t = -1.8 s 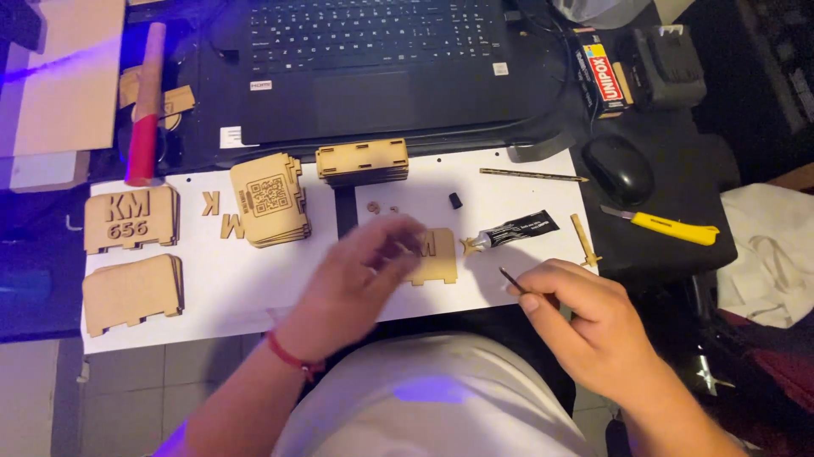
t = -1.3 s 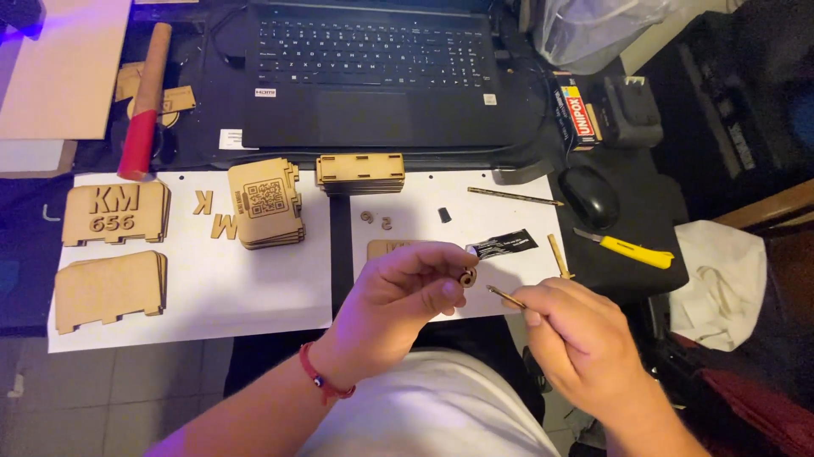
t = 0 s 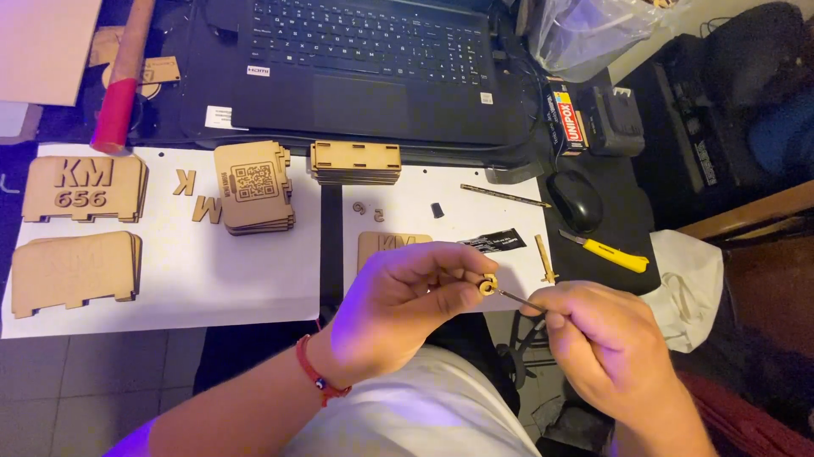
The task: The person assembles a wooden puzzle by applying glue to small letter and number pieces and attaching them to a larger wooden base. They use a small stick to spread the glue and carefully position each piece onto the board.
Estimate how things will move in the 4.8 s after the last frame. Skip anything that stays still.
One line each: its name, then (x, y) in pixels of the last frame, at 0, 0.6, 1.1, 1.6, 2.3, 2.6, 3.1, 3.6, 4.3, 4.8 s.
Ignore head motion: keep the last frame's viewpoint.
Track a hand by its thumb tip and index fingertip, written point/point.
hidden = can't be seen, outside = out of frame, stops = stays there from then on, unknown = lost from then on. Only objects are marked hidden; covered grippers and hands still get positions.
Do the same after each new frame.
thin wooden glue stick: (523, 302) (569, 347) (593, 370) (587, 396) (515, 355) (523, 349) (521, 337) (505, 337) (506, 331) (493, 332)
small wooden number 6: (488, 284) (439, 311) hidden hidden (458, 346) (474, 350) (477, 352) (463, 357) (469, 337) (465, 333)
left hand: (475, 295)/(488, 266) (452, 264)/(459, 256) (379, 344)/(385, 339) (376, 346)/(388, 335) (463, 364)/(474, 340) (489, 364)/(490, 354) (480, 361)/(484, 351) (469, 359)/(474, 354) (468, 352)/(474, 324) (468, 348)/(467, 319)
right hand: (552, 312)/(530, 310) (561, 302)/(538, 303) (597, 381)/(588, 382) (590, 407)/(579, 400) (510, 370)/(493, 374) (516, 365)/(491, 362) (514, 351)/(495, 350) (499, 352)/(480, 355) (498, 351)/(481, 343) (505, 351)/(497, 339)

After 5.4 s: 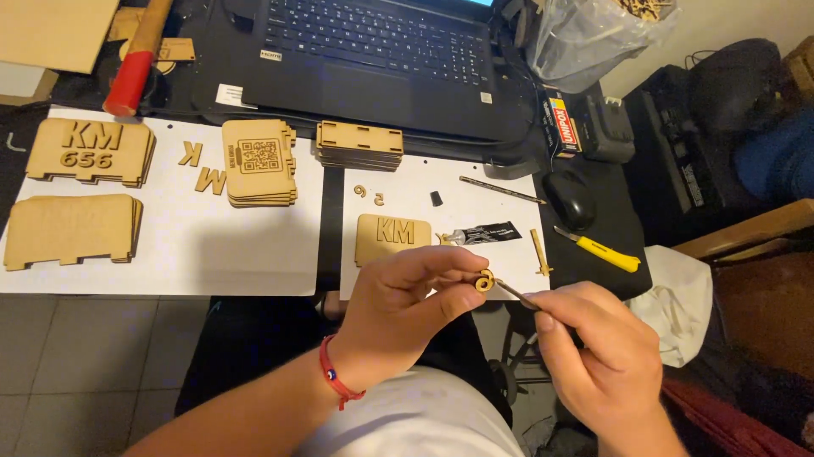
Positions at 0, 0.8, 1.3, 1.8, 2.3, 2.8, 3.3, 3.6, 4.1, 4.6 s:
thin wooden glue stick: (518, 294) (529, 287) (618, 272) (507, 297) (509, 299) (513, 299) (508, 303) (507, 305) (509, 307) (520, 305)
right hand: (542, 312)/(529, 300) (561, 301)/(543, 292) (631, 287)/(624, 272) (539, 312)/(522, 297) (540, 314)/(525, 299) (546, 313)/(531, 301) (538, 317)/(524, 305) (542, 318)/(527, 311) (543, 320)/(531, 314) (555, 314)/(544, 312)

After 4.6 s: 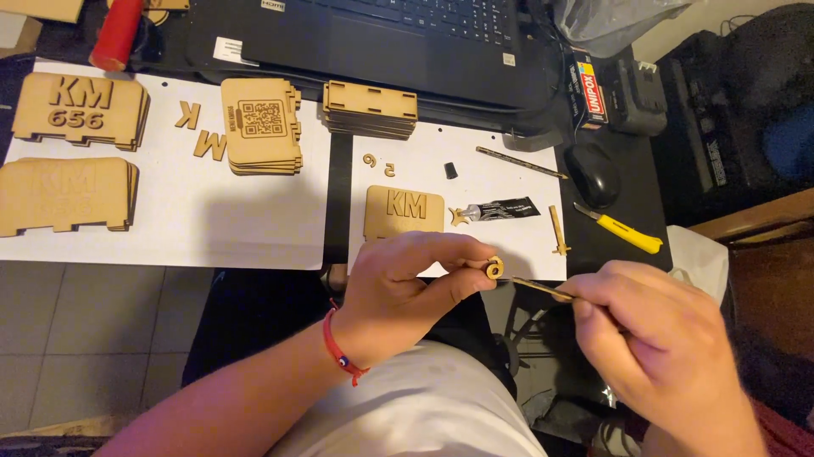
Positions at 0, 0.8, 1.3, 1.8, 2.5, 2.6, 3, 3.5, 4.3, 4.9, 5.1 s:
thin wooden glue stick: (542, 288) (536, 285) (537, 272) (543, 274) (536, 262) (532, 267) (538, 271) (551, 257) (533, 268) stops
left hand: (485, 275)/(487, 259) (491, 278)/(492, 255) (486, 278)/(492, 250) (477, 274)/(484, 230) (482, 273)/(481, 227) (482, 273)/(481, 225) (486, 277)/(485, 229) (486, 280)/(489, 235) (482, 277)/(501, 257) (492, 283)/(491, 259) (493, 284)/(495, 260)
right hand: (580, 300)/(568, 297) (578, 296)/(564, 297) (576, 290)/(563, 283) (578, 286)/(561, 284) (573, 273)/(555, 269) (571, 278)/(555, 279) (576, 280)/(560, 276) (585, 264)/(570, 265) (568, 274)/(559, 273) (566, 280)/(559, 280) (564, 279)/(559, 276)

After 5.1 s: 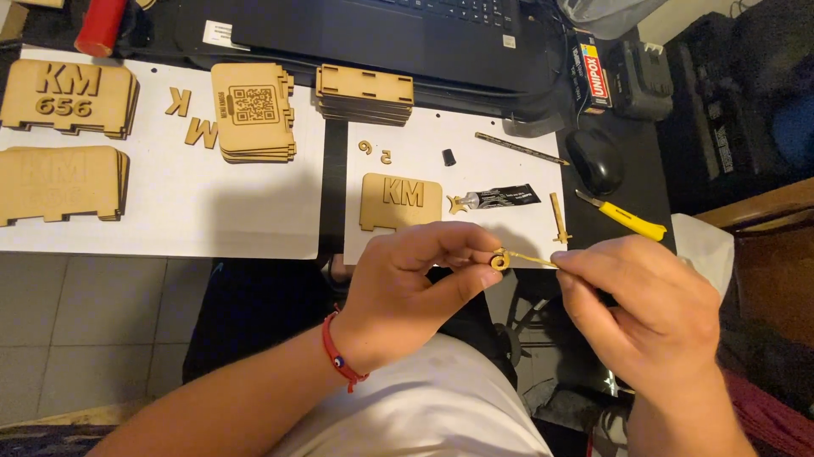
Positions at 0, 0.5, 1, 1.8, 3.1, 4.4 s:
thin wooden glue stick: (532, 259) (536, 277) (587, 219) (463, 257) (432, 229) (406, 229)
small wooden number 6: (500, 260) (500, 262) (411, 210) (375, 219) hidden (390, 219)
left hand: (490, 271)/(492, 247) (495, 274)/(492, 252) (413, 222)/(406, 199) (376, 223)/(378, 217) (394, 215)/(401, 196) (380, 200)/(386, 198)
right hand: (564, 266)/(559, 263) (572, 278)/(565, 274) (612, 230)/(603, 230) (485, 266)/(479, 264) (451, 234)/(444, 226) (424, 218)/(424, 228)

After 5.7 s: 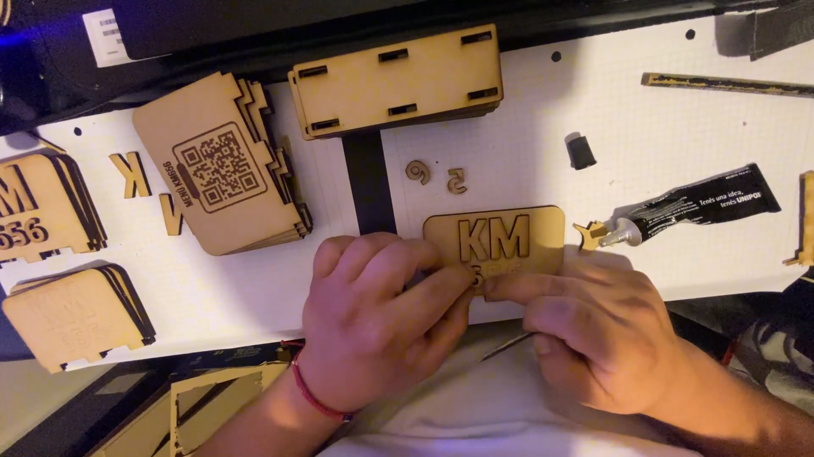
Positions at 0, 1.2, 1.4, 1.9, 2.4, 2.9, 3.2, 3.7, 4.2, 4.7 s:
thin wooden glue stick: (509, 345) (516, 344) (549, 347) (672, 363) (698, 328) (734, 304) (707, 282) (752, 367) outside outside
small wooden number 5: (457, 180) (457, 180) (457, 180) (457, 180) (457, 180) (457, 180) (457, 180) (518, 241) (633, 354) outside
left hand: (465, 279)/(468, 278) (466, 280)/(470, 271) (452, 284)/(459, 283) (448, 325)/(453, 249) (463, 338)/(456, 257) (589, 309)/(601, 319) (454, 196)/(397, 251) (453, 177)/(441, 192) outside unknown
right hand: (535, 320)/(532, 329) (543, 327)/(539, 328) (571, 334)/(559, 331) (697, 368)/(663, 357) (725, 344)/(695, 323) (760, 322)/(742, 307) (724, 320)/(718, 301) (766, 428)/(725, 387) outside outside

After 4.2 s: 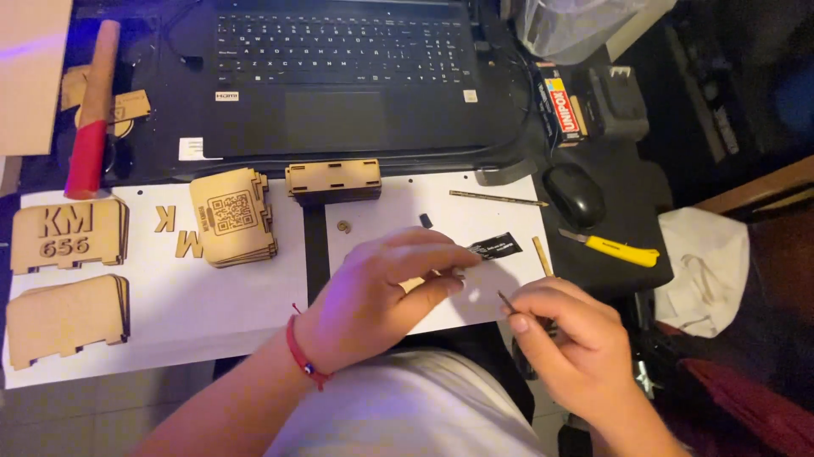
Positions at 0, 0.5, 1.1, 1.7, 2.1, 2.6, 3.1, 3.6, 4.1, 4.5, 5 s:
small wooden number 5: (421, 261) (472, 285) (473, 284) (479, 286) (482, 289) (479, 297) (480, 296) (481, 298) (484, 302) stops
left hand: (460, 281)/(478, 263) (470, 299)/(483, 277) (465, 297)/(476, 278) (474, 300)/(486, 279) (476, 303)/(488, 282) (474, 307)/(485, 290) (476, 312)/(479, 290) (475, 311)/(479, 291) (478, 314)/(485, 297) stops
right hand: (515, 316)/(508, 313) (528, 309)/(517, 304) (530, 299)/(519, 292) (533, 307)/(525, 300) (538, 315)/(526, 299) (534, 313)/(521, 300) (521, 329)/(516, 315) (541, 324)/(529, 311) (549, 314)/(537, 302) (545, 326)/(532, 305) (547, 327)/(534, 307)

